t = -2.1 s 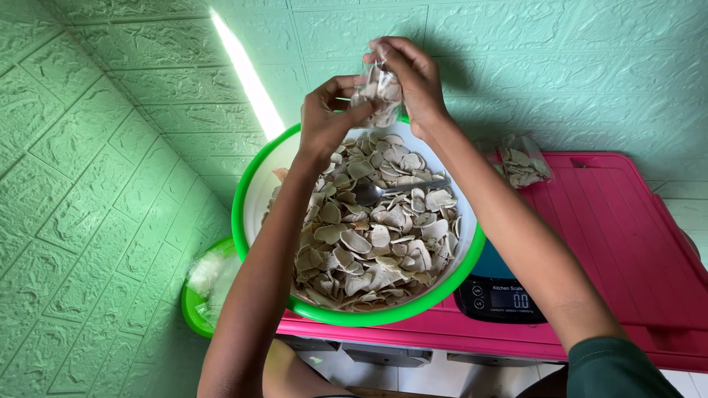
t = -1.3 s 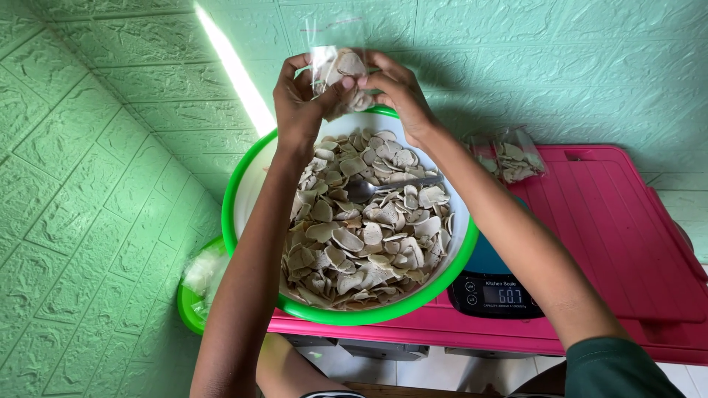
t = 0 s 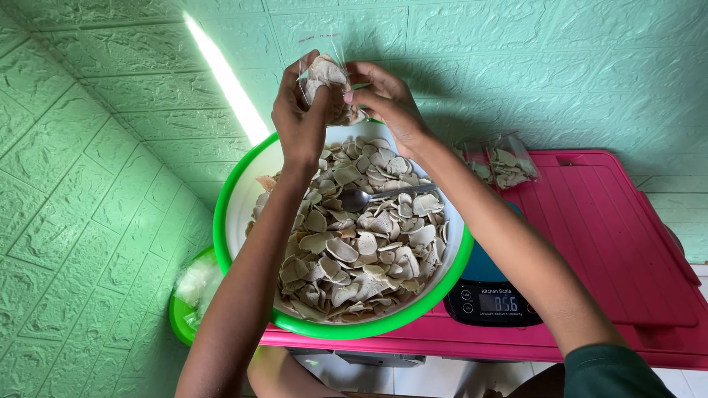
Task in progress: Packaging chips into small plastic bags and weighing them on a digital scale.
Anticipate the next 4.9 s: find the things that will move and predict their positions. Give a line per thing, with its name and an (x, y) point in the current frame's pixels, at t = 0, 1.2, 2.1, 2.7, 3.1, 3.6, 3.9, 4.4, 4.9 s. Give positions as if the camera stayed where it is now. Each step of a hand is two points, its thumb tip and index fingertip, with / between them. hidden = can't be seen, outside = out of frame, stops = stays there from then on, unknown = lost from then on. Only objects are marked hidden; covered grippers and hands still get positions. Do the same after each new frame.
clear plastic bag of chips: (329, 86) (346, 97) (440, 99) (526, 243) (508, 248) (508, 244) (508, 242) (505, 244) (508, 223)
left hand: (322, 88)/(316, 57) (347, 82)/(334, 55) (374, 77)/(383, 65) (408, 122)/(424, 130) (421, 135)/(430, 145) (420, 139)/(425, 151) stops
right hand: (346, 98)/(341, 70) (357, 74)/(359, 67) (469, 60)/(469, 59) (506, 208)/(496, 206) (482, 221)/(477, 220) (486, 212)/(480, 206) (497, 203)/(492, 192) (483, 214)/(481, 204) (513, 190)/(497, 192)

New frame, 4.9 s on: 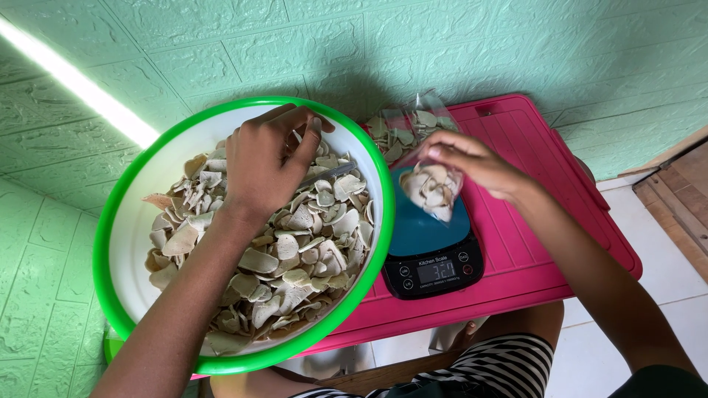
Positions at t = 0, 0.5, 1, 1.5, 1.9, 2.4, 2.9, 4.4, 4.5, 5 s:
clear plastic bag of chips: (433, 186) (491, 111) (476, 121) stops
small clear plastic bag: hidden hidden hidden hidden hidden hidden hidden (267, 63) (268, 81) (284, 88)
left hand: (311, 121)/(321, 135) (317, 125)/(321, 140) (295, 110)/(308, 123) outside/(63, 69) outside (182, 337)/(154, 330) (139, 333)/(136, 328) (259, 89)/(248, 80) (263, 96)/(258, 92) (270, 103)/(279, 89)
right hand: (431, 152)/(418, 157) (511, 83)/(507, 80) (502, 98)/(506, 84) (284, 76)/(284, 98) outside (67, 307)/(63, 314) (126, 341)/(66, 329) (309, 93)/(289, 38) (297, 99)/(274, 69) (299, 113)/(279, 83)

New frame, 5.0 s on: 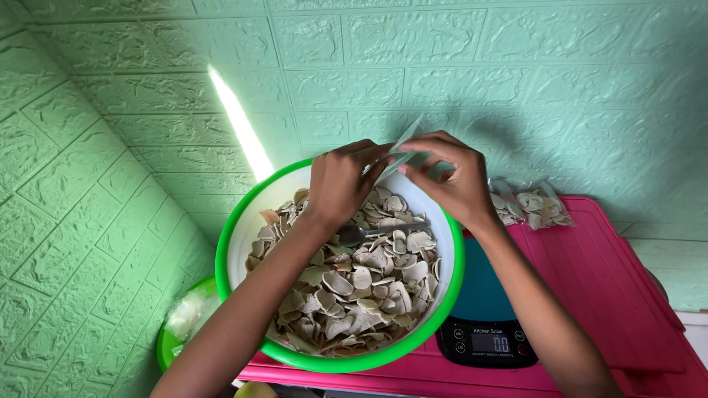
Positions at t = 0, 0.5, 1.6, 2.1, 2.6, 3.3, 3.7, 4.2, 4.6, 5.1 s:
small clear plastic bag: (400, 150) (365, 189) (337, 166) (301, 157) (308, 161) (310, 163) (316, 163) (308, 162) (305, 162) (315, 166)
metal spoon: (372, 232) (372, 232) (372, 232) (374, 227) (433, 230) (407, 248) (409, 242) (380, 241) (376, 232) (367, 172)
left hand: (387, 158)/(395, 150) (374, 149)/(380, 126) (291, 125)/(305, 133) (257, 131)/(272, 136) (253, 139)/(281, 141) (251, 146)/(284, 141) (256, 146)/(288, 142) (252, 151)/(284, 144) (247, 152)/(281, 145) (262, 153)/(296, 147)
right hand: (407, 169)/(400, 146) (377, 219)/(358, 189) (407, 172)/(365, 156) (409, 232)/(410, 233) (450, 221)/(499, 213) (416, 246)/(469, 241) (405, 243)/(433, 251) (379, 244)/(419, 254) (371, 233)/(414, 246) (399, 169)/(453, 188)

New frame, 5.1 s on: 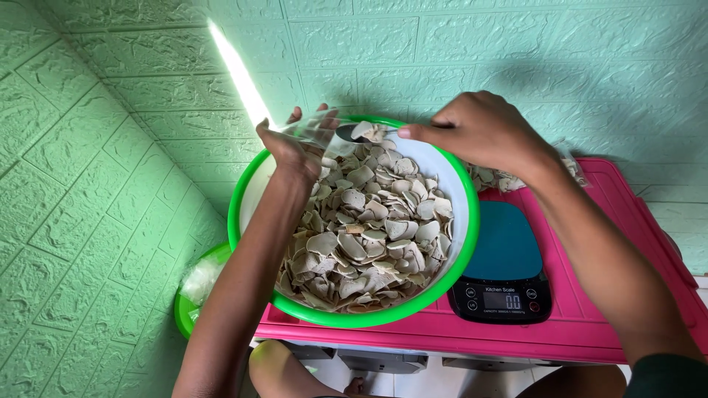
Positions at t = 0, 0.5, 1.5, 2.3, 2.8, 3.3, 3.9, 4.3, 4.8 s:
small clear plastic bag: (317, 132) (337, 124) (329, 123) (325, 122) (322, 121) (318, 123) (328, 129) (318, 126) (292, 119)
metal spoon: (374, 133) (362, 122) (390, 205) (385, 206) (382, 211) (383, 189) (356, 125) (346, 120) (397, 108)
left hand: (262, 118)/(297, 112) (280, 118)/(310, 117) (276, 114)/(307, 112) (274, 114)/(306, 111) (271, 114)/(302, 110) (262, 118)/(295, 112) (273, 119)/(305, 115) (277, 120)/(306, 112) (238, 121)/(271, 114)
right hand: (407, 130)/(465, 148) (388, 122)/(444, 133) (405, 201)/(410, 217) (400, 207)/(414, 209) (390, 210)/(413, 218) (398, 186)/(424, 202) (370, 125)/(390, 143) (367, 126)/(371, 147) (446, 117)/(433, 128)

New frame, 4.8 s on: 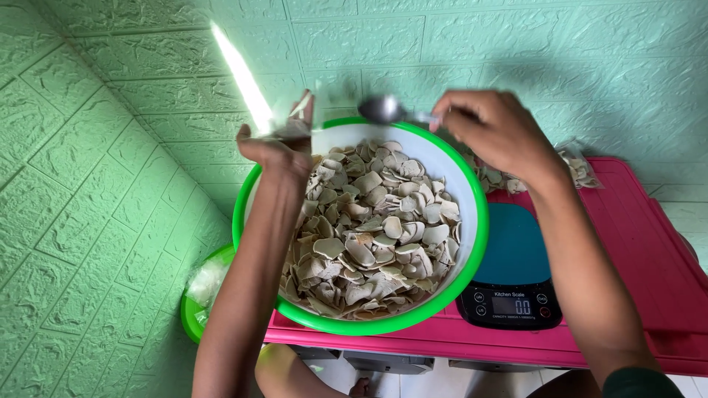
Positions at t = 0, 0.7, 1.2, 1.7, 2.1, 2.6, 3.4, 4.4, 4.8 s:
small clear plastic bag: (293, 122) (310, 126) (314, 130) (312, 129) (308, 129) (330, 135) (287, 117) (308, 124) (306, 123)
metal spoon: (399, 113) (388, 195) (378, 205) (376, 215) (383, 182) (358, 140) (447, 194) (396, 212) (388, 219)
left hand: (238, 125)/(272, 117) (263, 121)/(297, 114) (268, 120)/(298, 115) (267, 121)/(297, 116) (264, 125)/(292, 118) (293, 121)/(320, 121) (254, 127)/(285, 109) (267, 125)/(295, 120) (264, 124)/(294, 116)
right hand: (450, 121)/(437, 132) (406, 193)/(396, 198) (391, 203)/(375, 208) (390, 209)/(375, 215) (419, 173)/(403, 181) (391, 134)/(377, 142) (469, 179)/(481, 188) (411, 209)/(422, 218) (402, 215)/(404, 223)

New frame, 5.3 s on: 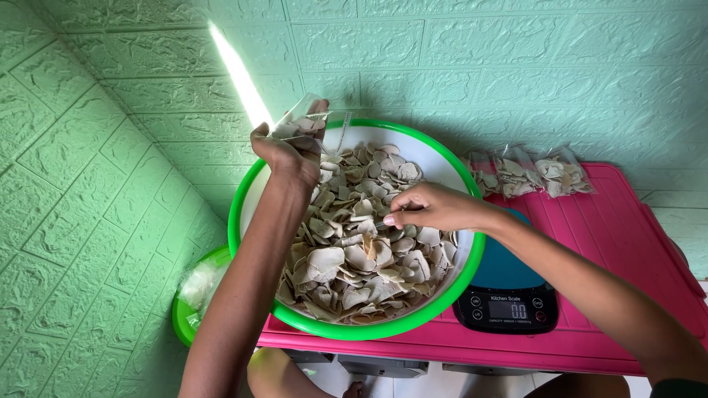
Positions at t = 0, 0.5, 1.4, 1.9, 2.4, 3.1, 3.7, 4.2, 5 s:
small clear plastic bag: (304, 125) (306, 128) (320, 124) (319, 127) (316, 128) (334, 143) (277, 110) (316, 132) (324, 133)
metal spoon: (379, 226) (387, 165) (440, 184) (399, 212) (378, 206) (372, 122) (441, 180) (412, 205) (390, 218)
left hand: (263, 125)/(289, 118) (266, 124)/(291, 115) (280, 115)/(315, 104) (283, 120)/(309, 112) (278, 122)/(300, 114) (300, 130)/(322, 132) (244, 117)/(270, 97) (290, 118)/(303, 128) (298, 115)/(321, 117)
right hand: (390, 216)/(392, 228) (425, 159)/(429, 178) (454, 179)/(468, 181) (409, 207)/(426, 210) (388, 201)/(410, 209) (397, 121)/(416, 134) (449, 173)/(471, 177) (421, 201)/(444, 206) (395, 214)/(423, 225)

